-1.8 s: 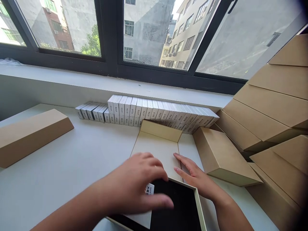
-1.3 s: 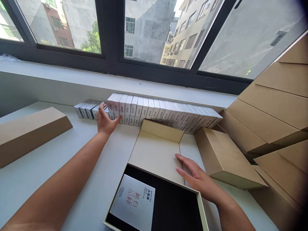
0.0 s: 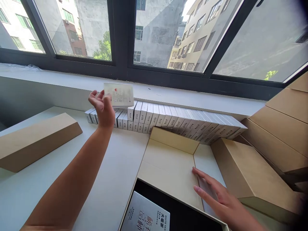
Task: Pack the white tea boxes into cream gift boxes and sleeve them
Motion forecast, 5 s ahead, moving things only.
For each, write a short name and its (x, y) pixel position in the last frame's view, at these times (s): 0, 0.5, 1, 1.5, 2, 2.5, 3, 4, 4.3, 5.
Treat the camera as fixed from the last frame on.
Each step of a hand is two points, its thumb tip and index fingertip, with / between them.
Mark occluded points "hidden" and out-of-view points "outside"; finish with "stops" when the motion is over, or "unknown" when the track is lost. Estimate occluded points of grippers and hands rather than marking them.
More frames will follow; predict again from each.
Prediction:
white tea box: (119, 95) (207, 184) (209, 186) (236, 166) (227, 192) (201, 204) outside (201, 224) (193, 210) (192, 220)
white tea box: (144, 121) (202, 163) (209, 170) (196, 173) (196, 187) (182, 224) (170, 224) (222, 206) (218, 199) (212, 198)
left hand: (107, 94)/(95, 87) (200, 188)/(208, 133) (201, 218)/(207, 153) (189, 162)/(183, 131) (199, 160)/(183, 152) (210, 170)/(204, 182) outside outside/(226, 185) (221, 201)/(208, 149) (193, 163)/(182, 163)
right hand: (196, 185)/(193, 169) (208, 216)/(198, 165) (200, 196)/(204, 167) (242, 185)/(269, 177) (231, 190)/(259, 201) (211, 197)/(226, 202) outside/(194, 177) (196, 221)/(223, 185) (195, 216)/(221, 183) (186, 223)/(203, 179)

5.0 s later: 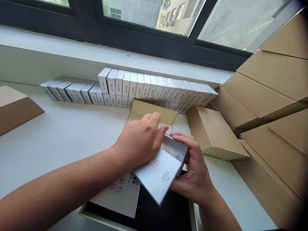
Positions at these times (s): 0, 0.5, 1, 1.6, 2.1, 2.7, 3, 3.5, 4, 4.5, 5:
white tea box: (157, 172) (158, 173) (152, 193) (173, 189) (161, 150) (167, 154) (172, 160) (175, 161) (188, 226) (169, 212) (161, 215)
white tea box: (176, 150) (182, 153) (170, 148) (188, 155) (182, 164) (170, 175) hidden hidden hidden hidden hidden
left hand: (164, 125)/(156, 128) (183, 125)/(162, 147) (179, 143)/(149, 153) (198, 137)/(158, 150) (162, 107)/(151, 120) (161, 173)/(177, 126) (159, 178)/(180, 130) (156, 170)/(173, 140) outside/(174, 218) (152, 227)/(160, 198) outside/(147, 184)
right hand: (156, 175)/(172, 137) (160, 164)/(177, 136) (160, 164)/(174, 137) (167, 168)/(181, 144) (161, 175)/(182, 135) (165, 194)/(181, 127) (164, 181)/(178, 135) (173, 201)/(195, 126) (264, 155)/(191, 125) (226, 144)/(187, 129) (184, 144)/(181, 132)

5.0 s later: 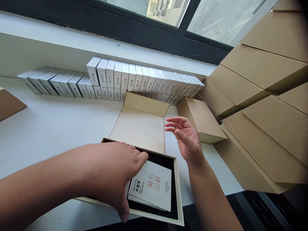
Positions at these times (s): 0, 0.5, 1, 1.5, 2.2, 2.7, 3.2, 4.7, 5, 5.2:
cream gift box with hinged lid: (147, 164) (147, 164) (147, 164) (147, 164) (147, 164) (147, 164) (137, 160) (119, 129) (113, 127) (113, 141)
left hand: (131, 216)/(143, 167) (129, 186)/(140, 171) (132, 177)/(140, 166) (130, 174)/(139, 170) (130, 174)/(137, 172) (132, 196)/(142, 170) (130, 111)/(136, 105) (67, 18)/(77, 34) (75, 84)/(93, 85) unknown
right hand: (175, 129)/(172, 120) (162, 134)/(165, 122) (162, 133)/(162, 123) (164, 129)/(162, 124) (166, 127)/(159, 125) (195, 121)/(178, 111) (160, 108)/(164, 107) (176, 105)/(159, 100) (190, 102)/(155, 102) (185, 103)/(158, 105)

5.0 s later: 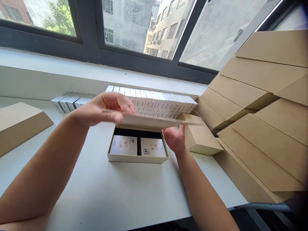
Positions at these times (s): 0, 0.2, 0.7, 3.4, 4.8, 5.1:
cream gift box with hinged lid: (139, 140) (138, 149) (139, 145) (27, 108) stops
white tea box: hidden hidden hidden (107, 94) (113, 94) (101, 94)
white tea box: hidden hidden hidden hidden (105, 89) (117, 110)
left hand: (124, 119)/(126, 116) (95, 177)/(137, 145) (135, 161)/(145, 130) (79, 96)/(68, 81) (111, 98)/(105, 90) (93, 94)/(87, 89)
right hand: (186, 120)/(158, 119) (183, 120)/(160, 121) (172, 120)/(157, 123) (150, 131)/(147, 131) (152, 130)/(149, 129) (158, 126)/(154, 125)

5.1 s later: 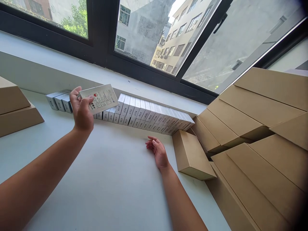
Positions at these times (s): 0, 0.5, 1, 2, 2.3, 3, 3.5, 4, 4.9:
white tea box: (99, 99) (133, 146) (141, 144) (154, 139) (153, 141) (143, 153) (141, 153) stops
white tea box: (113, 116) (128, 157) (131, 155) (135, 146) (138, 153) (138, 153) (138, 153) (139, 163) (137, 165)
left hand: (91, 97)/(86, 91) (132, 139)/(131, 141) (131, 161)/(133, 141) (124, 149)/(135, 150) (126, 148)/(131, 132) (135, 160)/(137, 137) (136, 166)/(134, 145) (136, 168)/(135, 151) (131, 168)/(136, 144)
right hand: (153, 140)/(149, 137) (139, 159)/(143, 134) (146, 147)/(143, 141) (164, 136)/(147, 142) (161, 138)/(145, 150) (154, 142)/(143, 166) (157, 140)/(151, 145) (144, 156)/(143, 143) (142, 171)/(144, 152)

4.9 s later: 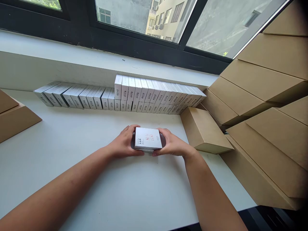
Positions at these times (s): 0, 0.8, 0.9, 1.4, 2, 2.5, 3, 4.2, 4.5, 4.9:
white tea box: (148, 138) (158, 122) (156, 121) stops
white tea box: (147, 150) (153, 130) (151, 129) (150, 126) (150, 125) stops
white tea box: (118, 86) (118, 86) (118, 86) (118, 86) (115, 82) (103, 69) (130, 106) (139, 140) (134, 141) (134, 142)
white tea box: (125, 87) (125, 87) (125, 87) (125, 87) (123, 84) (105, 89) (105, 89) (107, 87) (130, 108) (114, 123)
left hand: (142, 154)/(142, 130) (133, 131)/(126, 117) (130, 125)/(122, 110) (129, 89)/(123, 82) (125, 89)/(121, 83) (104, 60)/(98, 69) (121, 99)/(128, 105) (116, 100)/(101, 72) (126, 118)/(117, 82) (118, 99)/(127, 111)
right hand: (153, 155)/(152, 136) (153, 136)/(164, 131) (152, 134)/(164, 130) (151, 129)/(162, 127) (152, 130)/(162, 127) (151, 131)/(160, 127) (145, 135)/(168, 112) (144, 139)/(138, 136) (143, 141)/(135, 137) (142, 145)/(143, 122)

